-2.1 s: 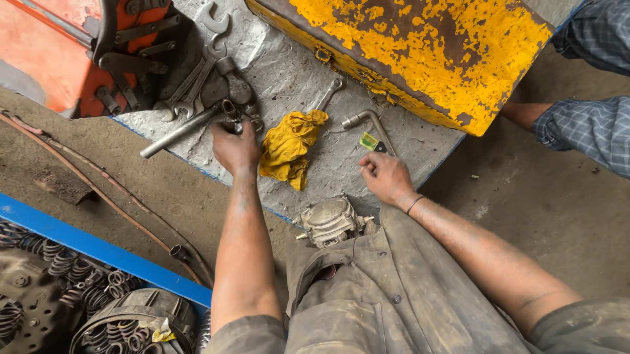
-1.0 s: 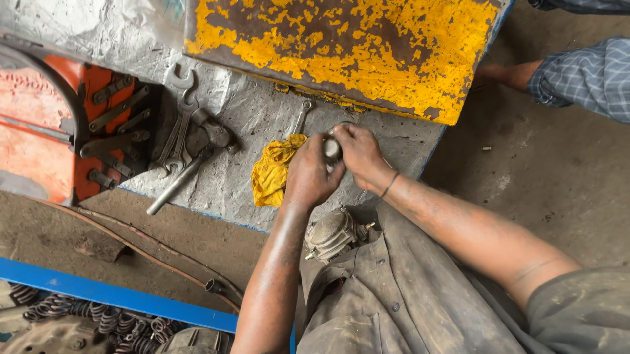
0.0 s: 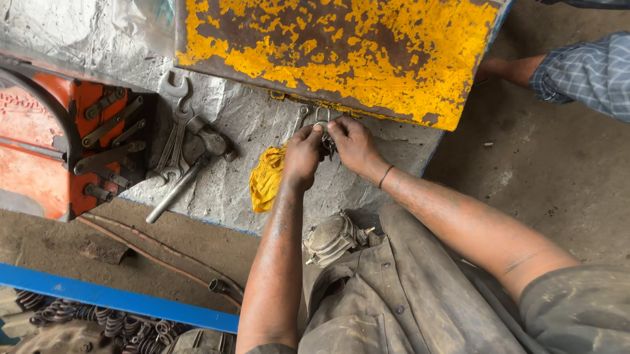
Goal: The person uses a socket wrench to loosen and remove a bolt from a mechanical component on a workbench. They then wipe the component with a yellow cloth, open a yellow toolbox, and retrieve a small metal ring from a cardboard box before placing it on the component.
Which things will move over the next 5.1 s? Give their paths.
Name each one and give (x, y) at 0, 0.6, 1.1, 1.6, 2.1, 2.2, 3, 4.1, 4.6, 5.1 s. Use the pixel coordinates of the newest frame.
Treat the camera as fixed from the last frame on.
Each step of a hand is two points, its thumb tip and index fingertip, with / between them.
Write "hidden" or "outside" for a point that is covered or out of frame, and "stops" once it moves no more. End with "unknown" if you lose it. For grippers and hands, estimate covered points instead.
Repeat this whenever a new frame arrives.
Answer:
small steel padlock with keys: (323, 131) (323, 129) (323, 134) (324, 130) (323, 126) (323, 127) (318, 141) (325, 151) (339, 151) (339, 151)
metal-handled ball-peen hammer: (192, 174) (192, 174) (192, 174) (192, 174) (192, 174) (192, 174) (192, 174) (204, 190) (285, 129) hidden
chipped yellow metal toolbox: (333, 54) (333, 54) (333, 54) (333, 54) (333, 54) (333, 54) (333, 54) (333, 54) (399, 3) (359, 42)
left hand: (321, 126)/(330, 132) (320, 122)/(330, 124) (312, 121)/(327, 126) (315, 119)/(328, 121) (318, 121)/(326, 126) (318, 120)/(327, 126) (310, 136)/(316, 135) (225, 179)/(215, 174) (312, 125)/(316, 114) (384, 179)/(381, 167)
right hand: (331, 125)/(332, 133) (330, 133)/(337, 133) (323, 143)/(327, 143) (322, 140)/(331, 139) (323, 143)/(328, 143) (323, 144)/(328, 144) (324, 154)/(328, 152) (326, 126)/(328, 143) outside/(407, 41) (343, 122)/(344, 145)

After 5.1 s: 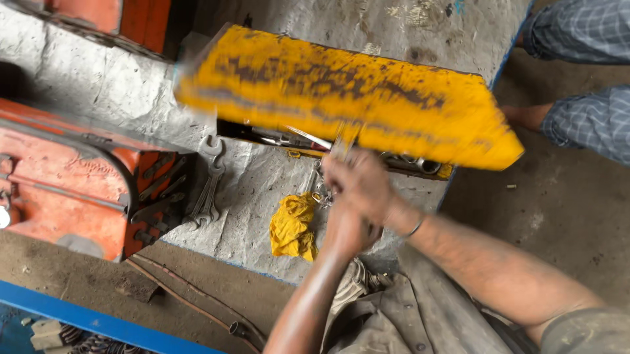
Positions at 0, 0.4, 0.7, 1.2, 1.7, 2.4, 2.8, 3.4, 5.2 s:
small steel padlock with keys: (322, 191) (322, 191) (323, 186) (325, 181) (331, 180) (318, 165) (333, 173) (332, 173) hidden
left hand: (376, 215)/(373, 203) (326, 207)/(323, 207) (328, 173)/(323, 165) (331, 187)/(315, 182) (327, 183)/(324, 176) (319, 173)/(316, 164) (334, 173)/(337, 172) (331, 170)/(334, 165) unknown
right hand: (329, 165)/(333, 184) (341, 216)/(343, 225) (345, 201)/(343, 208) (349, 208)/(350, 213) (340, 196)/(344, 198) (334, 161)/(335, 178) (340, 175)/(342, 177) (340, 178)/(341, 176) (355, 190)/(356, 190)

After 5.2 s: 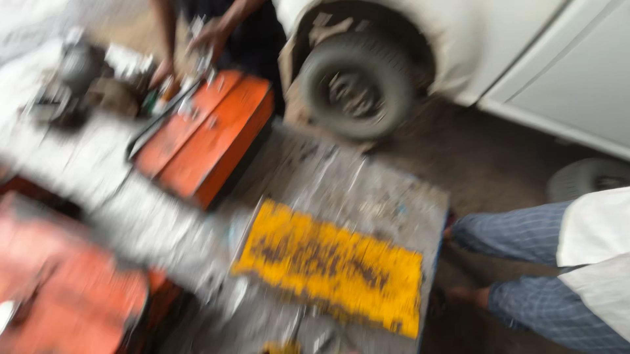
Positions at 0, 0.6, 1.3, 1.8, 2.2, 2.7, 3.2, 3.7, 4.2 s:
yellow cloth: hidden outside outside outside outside outside (163, 348) (179, 327) outside
bunch of open-ended spanners: (193, 313) (193, 313) (193, 313) (193, 313) (193, 313) (193, 313) (204, 287) (233, 286) (221, 305)
slim silver combination wrench: (295, 327) (295, 327) (295, 327) (295, 327) (295, 327) (295, 327) (295, 327) (300, 303) (238, 350)
right hand: (335, 336)/(336, 339) outside outside outside outside outside outside (282, 324)/(293, 324) outside

